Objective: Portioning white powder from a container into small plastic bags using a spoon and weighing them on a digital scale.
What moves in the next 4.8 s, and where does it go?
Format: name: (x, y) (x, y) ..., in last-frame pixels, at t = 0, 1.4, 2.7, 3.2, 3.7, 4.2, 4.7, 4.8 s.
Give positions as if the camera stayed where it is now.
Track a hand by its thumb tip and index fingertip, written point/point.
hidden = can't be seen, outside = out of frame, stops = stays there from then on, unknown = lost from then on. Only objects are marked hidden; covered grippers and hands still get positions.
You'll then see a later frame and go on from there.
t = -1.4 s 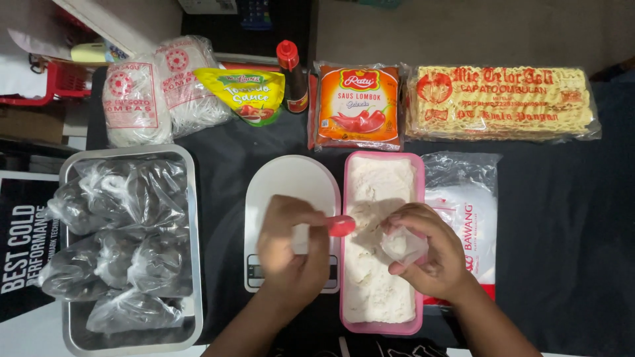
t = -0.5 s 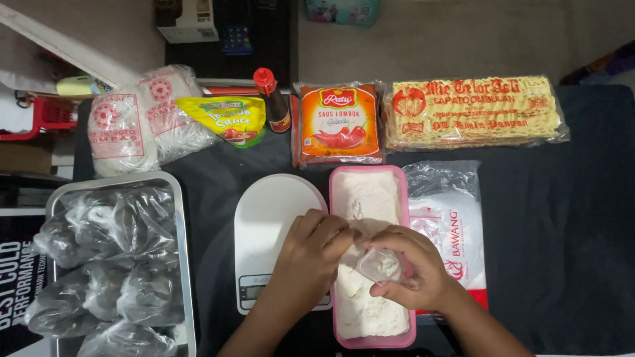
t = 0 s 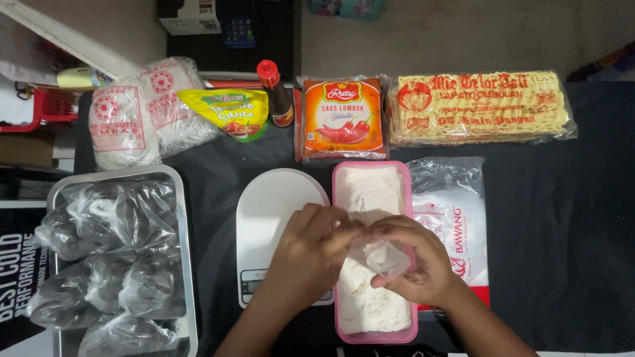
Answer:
small clear plastic bag with white powder: (384, 257) (378, 258) (381, 258) (384, 255) (378, 251) (372, 244) stops
left hand: (342, 237)/(360, 224) (364, 261)/(368, 239) (376, 262)/(378, 269) (367, 264)/(370, 261) (368, 266)/(373, 261) (360, 261)/(371, 258) (363, 260)/(377, 246) (362, 259)/(377, 246)
right hand: (370, 286)/(375, 235) (399, 258)/(394, 253) (401, 254)/(397, 256) (382, 279)/(388, 249) (393, 274)/(396, 267) (396, 269)/(390, 264) (395, 261)/(395, 252) (390, 262)/(396, 248)

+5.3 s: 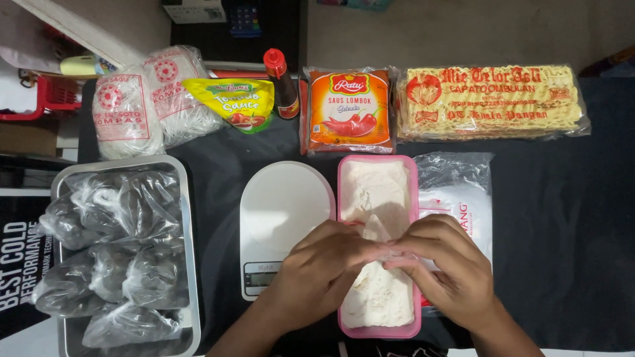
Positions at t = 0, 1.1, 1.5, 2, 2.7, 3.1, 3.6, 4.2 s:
small red plastic spoon: (352, 223) (352, 223) (353, 225) (354, 226) (361, 198) (353, 196) (344, 215) (391, 230)
small clear plastic bag with white powder: (381, 239) (384, 241) (399, 244) (433, 236) (415, 240) (407, 237) (395, 229) (398, 237)
left hand: (365, 256)/(388, 247) (362, 251)/(377, 242) (367, 252)/(370, 228) (353, 231)/(346, 229) (354, 205)/(348, 205) (340, 198)/(333, 206) (318, 211)/(304, 233) (371, 232)/(387, 232)
right hand: (392, 260)/(391, 245) (380, 274)/(400, 233) (389, 250)/(382, 223) (435, 259)/(416, 212) (406, 259)/(407, 219) (394, 262)/(402, 213) (377, 256)/(396, 208) (380, 256)/(387, 207)

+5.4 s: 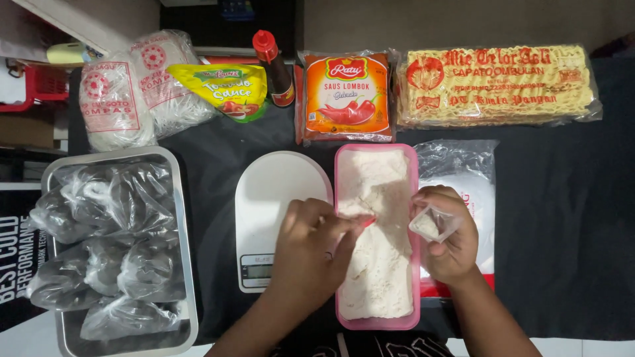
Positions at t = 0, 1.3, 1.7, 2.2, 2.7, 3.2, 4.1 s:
small red plastic spoon: (365, 222) (338, 210) (332, 212) (360, 225) (390, 234) (388, 232) (398, 239)
small clear plastic bag with white powder: (433, 224) (421, 233) (408, 233) (398, 228) (402, 239) (395, 245) (407, 247)
left hand: (359, 227)/(360, 221) (318, 203)/(320, 217) (307, 207)/(300, 226) (337, 214)/(321, 234) (379, 236)/(383, 235) (372, 235)/(383, 240) (388, 254)/(395, 248)
right hand: (437, 246)/(422, 201) (423, 262)/(412, 205) (399, 264)/(402, 208) (383, 257)/(392, 204) (389, 261)/(389, 214) (378, 271)/(380, 212) (383, 256)/(390, 220)

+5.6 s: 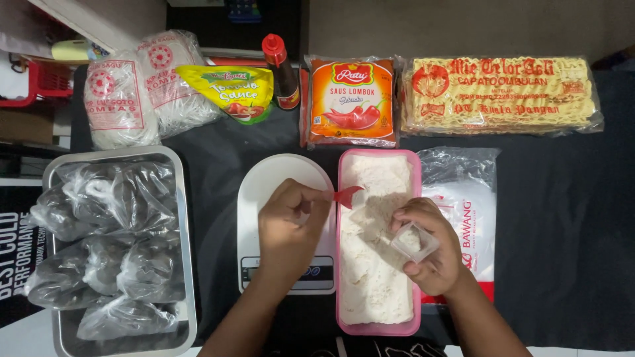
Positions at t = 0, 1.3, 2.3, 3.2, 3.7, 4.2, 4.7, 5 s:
small red plastic spoon: (344, 196) (374, 223) (398, 239) (358, 211) (344, 209) (350, 214) (398, 234) (400, 233)
small clear plastic bag with white powder: (414, 243) (398, 232) (403, 243) (419, 238) (414, 238) (401, 233) (403, 237) (403, 239)
left hand: (323, 199)/(331, 201) (352, 217)/(339, 238) (381, 247)/(389, 246) (350, 218)/(347, 223) (320, 204)/(328, 209) (320, 207)/(305, 236) (384, 236)/(389, 236) (391, 247)/(396, 241)
right hand: (407, 265)/(395, 216) (386, 250)/(390, 204) (390, 262)/(387, 219) (411, 258)/(403, 212) (404, 266)/(400, 211) (388, 258)/(397, 210) (387, 260)/(393, 214) (392, 261)/(390, 217)

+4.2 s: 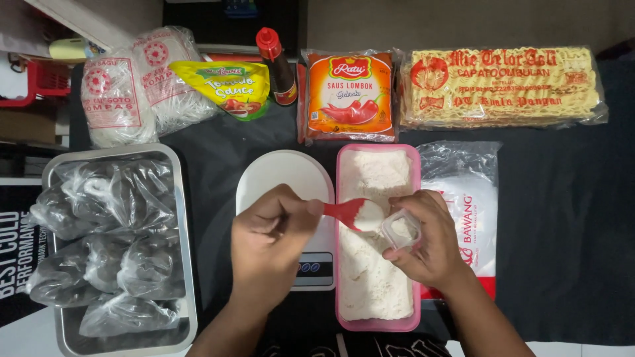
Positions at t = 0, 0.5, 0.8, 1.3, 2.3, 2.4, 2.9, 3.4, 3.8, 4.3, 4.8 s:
small red plastic spoon: (347, 211) (396, 231) (397, 230) (396, 238) (354, 199) (360, 203) (343, 205) (367, 226) (398, 228) (397, 232) (397, 235)
small clear plastic bag with white powder: (401, 229) (402, 234) (402, 236) (403, 240) (440, 235) (438, 236) (417, 237) (401, 231) (405, 234) (404, 238) (404, 239)
left hand: (317, 204)/(301, 233) (382, 232)/(387, 232) (388, 244)/(394, 237) (387, 247)/(385, 240) (345, 206)/(350, 199) (355, 208)/(352, 205) (322, 202)/(325, 207) (334, 223)/(342, 232) (386, 241)/(393, 239) (377, 236)/(386, 237) (383, 247)/(384, 243)
right hand: (387, 255)/(396, 206) (386, 256)/(392, 210) (391, 258)/(389, 213) (389, 264)/(388, 217) (444, 258)/(424, 210) (438, 259)/(420, 211) (406, 262)/(404, 210) (387, 255)/(393, 205) (392, 257)/(392, 210) stops

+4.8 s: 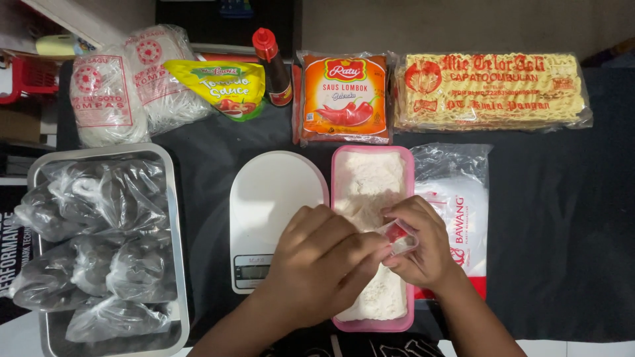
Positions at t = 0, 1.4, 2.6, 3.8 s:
small red plastic spoon: (394, 234) (335, 209) (395, 233) (349, 219)
small clear plastic bag with white powder: (399, 239) (406, 231) (401, 238) (420, 234)
left hand: (380, 246)/(380, 242) (307, 208)/(316, 211) (378, 251)/(388, 240) (343, 231)/(341, 232)
right hand: (386, 261)/(387, 213) (393, 256)/(399, 205) (386, 263)/(388, 216) (405, 253)/(412, 206)

